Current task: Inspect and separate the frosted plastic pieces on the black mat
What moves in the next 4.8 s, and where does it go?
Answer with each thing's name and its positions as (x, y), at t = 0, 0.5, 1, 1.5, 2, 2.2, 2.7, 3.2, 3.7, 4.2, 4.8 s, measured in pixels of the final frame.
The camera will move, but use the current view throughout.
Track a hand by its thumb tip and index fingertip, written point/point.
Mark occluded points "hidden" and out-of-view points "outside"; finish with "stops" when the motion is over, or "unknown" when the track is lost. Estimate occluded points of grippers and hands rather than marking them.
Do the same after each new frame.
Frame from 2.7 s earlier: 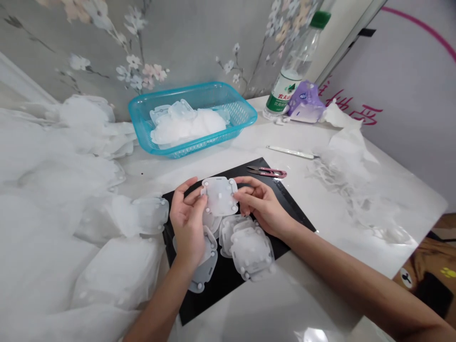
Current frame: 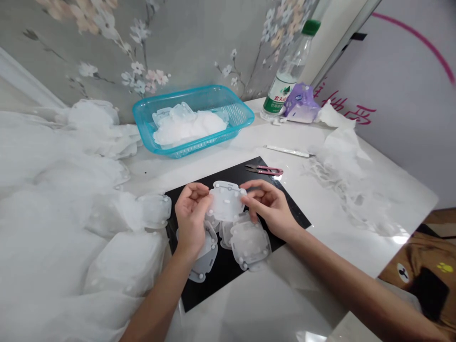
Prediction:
frosted plastic piece: (227, 200) (225, 197) (232, 198) (225, 199) (233, 178) (240, 97) (210, 123) stops
frosted plastic piece: (212, 210) (212, 210) (212, 210) (212, 210) (212, 210) (212, 210) (210, 206) (233, 187) (227, 195) stops
left hand: (213, 195)/(207, 193) (211, 192)/(204, 192) (205, 190)/(205, 191) (210, 191)/(200, 189) (200, 192)/(194, 189) (198, 194)/(193, 190) (190, 197)/(185, 197) (225, 191)/(216, 181) (212, 187)/(214, 182) (213, 195)/(205, 178) (213, 198)/(206, 179)
right hand: (242, 197)/(241, 188) (242, 199)/(241, 201) (250, 188)/(247, 194) (240, 201)/(237, 186) (246, 174)/(247, 177) (252, 104)/(250, 101) (217, 202)/(220, 199) (246, 184)/(248, 191) (244, 191)/(233, 190) (244, 191)/(238, 173) (241, 195)/(236, 178)

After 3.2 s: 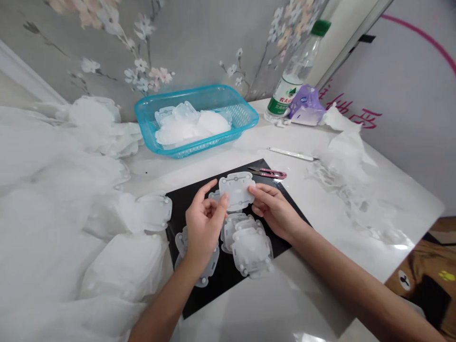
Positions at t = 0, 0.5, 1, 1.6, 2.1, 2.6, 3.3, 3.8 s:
frosted plastic piece: (237, 191) (230, 199) (229, 195) (228, 196) (225, 197) (215, 117) hidden hidden
frosted plastic piece: hidden hidden hidden hidden hidden (224, 207) (231, 197) hidden
left hand: (228, 194)/(218, 183) (215, 189)/(217, 184) (215, 198)/(207, 180) (215, 201)/(208, 181) (214, 201)/(204, 189) (199, 200)/(192, 193) (208, 190)/(217, 193) (193, 188)/(204, 192)
right hand: (250, 188)/(252, 195) (248, 195)/(237, 193) (247, 195)/(241, 176) (244, 199)/(240, 181) (238, 202)/(240, 199) (227, 156)/(234, 139) (241, 193)/(242, 194) (230, 195)/(226, 162)

